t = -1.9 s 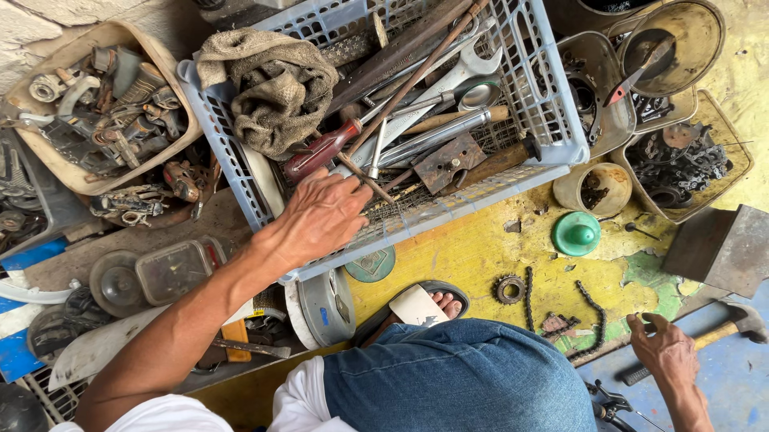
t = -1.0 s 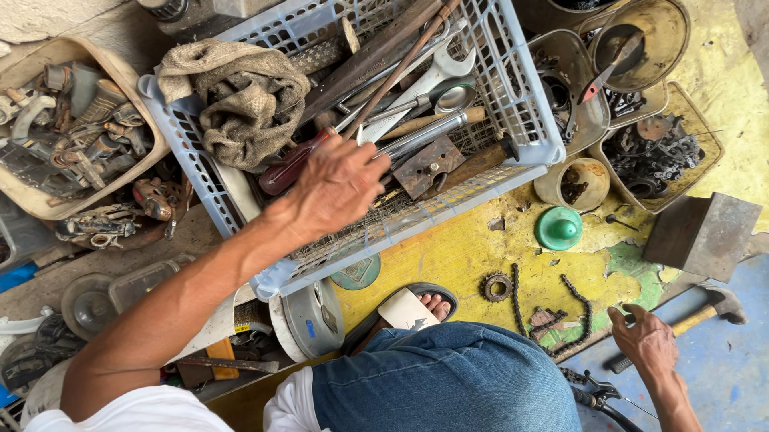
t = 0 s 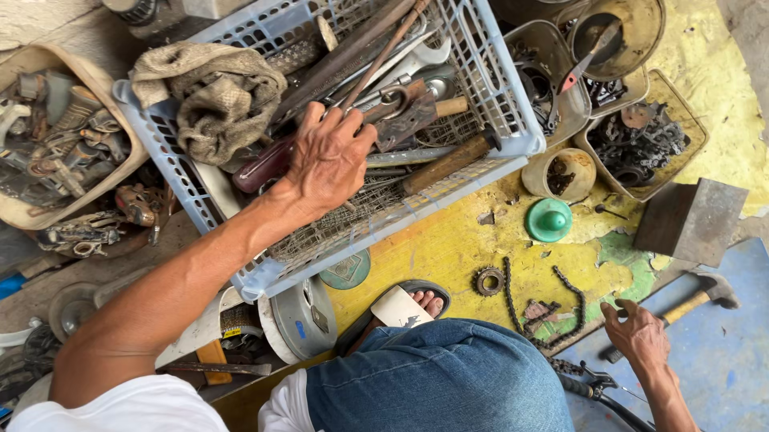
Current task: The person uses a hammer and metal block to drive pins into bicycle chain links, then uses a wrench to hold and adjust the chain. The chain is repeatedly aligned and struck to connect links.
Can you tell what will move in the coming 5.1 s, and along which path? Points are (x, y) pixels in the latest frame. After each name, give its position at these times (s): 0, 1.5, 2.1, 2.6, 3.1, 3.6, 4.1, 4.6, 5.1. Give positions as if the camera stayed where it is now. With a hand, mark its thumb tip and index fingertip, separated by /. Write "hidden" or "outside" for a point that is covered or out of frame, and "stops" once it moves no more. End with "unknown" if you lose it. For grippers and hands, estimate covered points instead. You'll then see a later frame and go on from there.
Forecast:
bunch of long tools (rusty rod, red screwdriver, T-wrench): (351, 101) (329, 151) stops
long flat rusty file: (342, 60) (342, 60) (342, 60) (342, 60) (342, 60) (342, 60) (342, 60) (342, 60) (352, 33)
rusty rectangular metal plate: (404, 120) (415, 156) stops
slim metal chisel: (222, 367) (222, 367) (222, 367) (247, 372) (222, 366) (239, 378) (210, 379) stops
left hand: (357, 148)/(365, 139) (302, 240)/(306, 212) (205, 358)/(210, 349) (233, 385)/(242, 359) (208, 374)/(211, 359) (245, 378)/(250, 354) (296, 369)/(293, 346) (272, 167)/(280, 132) (293, 86)/(304, 66)
right hand: (604, 305)/(619, 301) (596, 294)/(610, 287) (597, 285)/(614, 282) (599, 290)/(616, 287) (599, 293)/(615, 291) (597, 298)/(612, 294) (595, 300)/(610, 293) (599, 298)/(612, 293) (597, 305)/(612, 299)

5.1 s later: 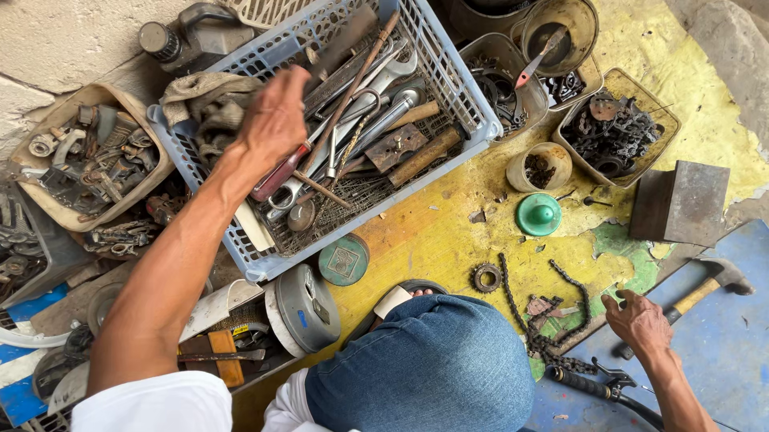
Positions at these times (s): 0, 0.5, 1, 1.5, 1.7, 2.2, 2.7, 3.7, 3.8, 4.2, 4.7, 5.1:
large silver combination wrench: (354, 118) (354, 118) (354, 118) (354, 118) (354, 118) (372, 126) (427, 156) (493, 207) (493, 211) (533, 249) (508, 255) (522, 233)
bunch of long tools (rusty rod, red screwdriver, T-wrench): (334, 120) (334, 120) (340, 110) (348, 117) (354, 122) (343, 142) (368, 142) (345, 108) (339, 100) (339, 148) (336, 141) (336, 141)
long flat rusty file: (336, 50) (316, 44) (334, 82) stops
left hand: (291, 98)/(299, 81) (297, 102)/(300, 94) (326, 121)/(331, 110) (334, 122)/(335, 120) (343, 131)/(341, 131) (348, 176)/(344, 131) (365, 174)/(377, 148) (367, 132)/(366, 119) (358, 130)/(363, 112) (327, 167)/(346, 133) (465, 250)/(486, 228) (464, 233)/(492, 222)
right hand: (603, 294)/(619, 290) (600, 295)/(617, 290) (601, 298)/(616, 295) (594, 296)/(610, 292) (597, 297)/(612, 293) (596, 299)/(610, 295) (593, 276)/(599, 276) (546, 238)/(538, 241) (567, 248)/(559, 251) (615, 291)/(604, 291) (557, 273)/(550, 277) (547, 240)/(543, 236)

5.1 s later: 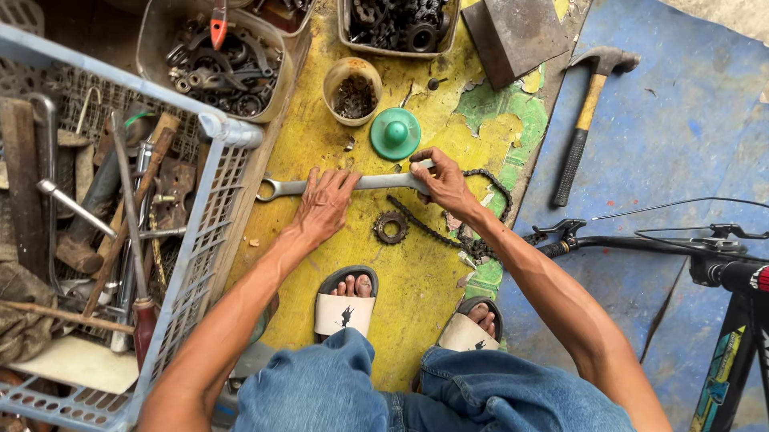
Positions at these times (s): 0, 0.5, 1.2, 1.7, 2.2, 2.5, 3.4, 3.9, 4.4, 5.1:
bicycle chain: (475, 244) (475, 244) (477, 235) (467, 235) (466, 234) (467, 237) (471, 234) (472, 233) (471, 232) (480, 229)
left hand: (341, 200)/(357, 172) (336, 196)/(355, 170) (355, 190)/(366, 172) (355, 197)/(372, 173) (372, 201)/(390, 179) (364, 196)/(383, 173) (370, 189)/(384, 168) (385, 185)/(397, 165) (423, 173)/(430, 158) (426, 173)/(433, 164)
right hand: (406, 159)/(406, 154) (473, 185)/(480, 171) (456, 175)/(458, 159) (456, 178)/(459, 160) (444, 188)/(448, 176) (447, 188)/(449, 175) (460, 170)/(459, 163) (453, 176)/(454, 169) (447, 179)/(447, 168) (561, 138)/(594, 116)

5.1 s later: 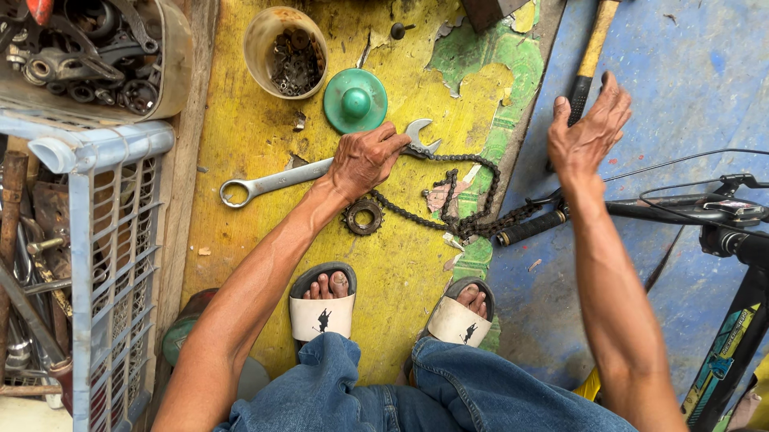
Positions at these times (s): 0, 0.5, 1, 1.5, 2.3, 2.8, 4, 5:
claw hammer with yellow and black handle: (586, 70) (606, 119) (494, 215) (497, 201) (497, 217) (512, 160) (501, 110) (501, 110)
right hand: (562, 96)/(606, 66) (586, 141)/(577, 151) (494, 230)/(496, 218) (501, 218)/(505, 210) (494, 221)/(497, 210) (516, 182)/(525, 172) (490, 172)/(493, 170) (492, 202)/(494, 197)

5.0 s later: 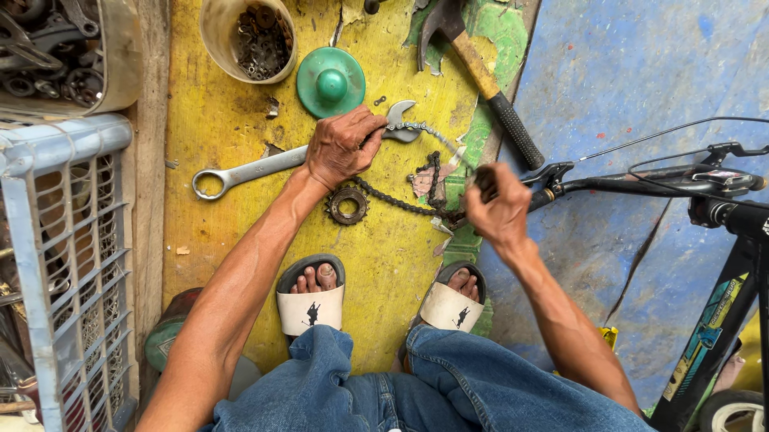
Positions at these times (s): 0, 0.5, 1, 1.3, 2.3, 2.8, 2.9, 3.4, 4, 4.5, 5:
bicycle chain: (454, 202) (450, 195) (438, 199) (437, 199) (443, 205) stops
right hand: (481, 182)/(482, 177) (462, 117)/(465, 110) (387, 88)/(381, 89) (390, 87)/(400, 86) (405, 135)/(394, 112) (404, 134)/(393, 121) (403, 135)/(397, 124) (399, 134)/(402, 130) (412, 138)/(410, 115) (415, 131)/(406, 121) (403, 136)/(402, 128)

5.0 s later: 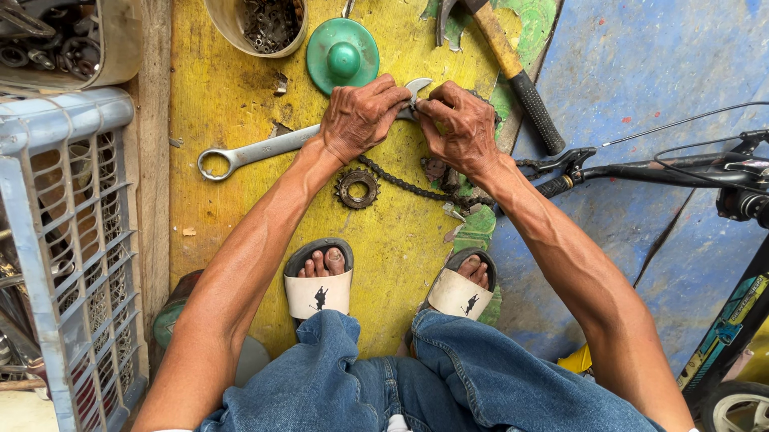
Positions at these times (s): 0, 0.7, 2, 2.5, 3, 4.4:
claw hammer with yellow and black handle: (511, 66) (511, 66) (511, 66) (511, 66) (505, 107) (495, 162)
right hand: (419, 115)/(418, 107) (421, 118)/(421, 102) (418, 115)/(419, 99) (483, 68)/(496, 40) (505, 126)/(507, 114) (496, 173)/(498, 149)

